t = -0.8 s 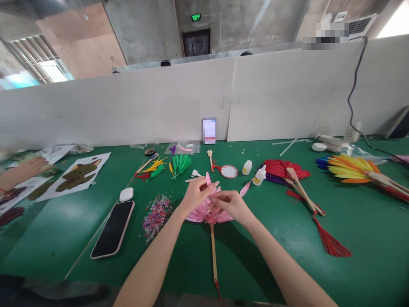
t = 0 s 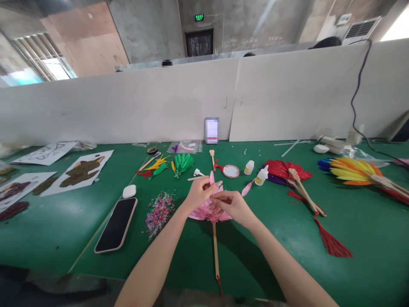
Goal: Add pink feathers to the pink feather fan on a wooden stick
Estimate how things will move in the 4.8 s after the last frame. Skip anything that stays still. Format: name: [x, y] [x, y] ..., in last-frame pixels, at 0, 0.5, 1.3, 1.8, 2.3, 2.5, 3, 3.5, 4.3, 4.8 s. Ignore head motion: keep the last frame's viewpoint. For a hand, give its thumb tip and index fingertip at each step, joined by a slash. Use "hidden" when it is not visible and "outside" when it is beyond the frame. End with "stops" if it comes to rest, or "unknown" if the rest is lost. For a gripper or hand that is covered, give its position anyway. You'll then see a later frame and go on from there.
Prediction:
right hand: [211, 201]/[210, 201] [210, 201]/[209, 205] [210, 213]/[210, 209] [212, 211]/[208, 206] [211, 212]/[211, 209] [211, 213]/[210, 209] [212, 202]/[209, 204] [212, 206]/[207, 204] [212, 199]/[209, 201] [211, 204]/[207, 202]

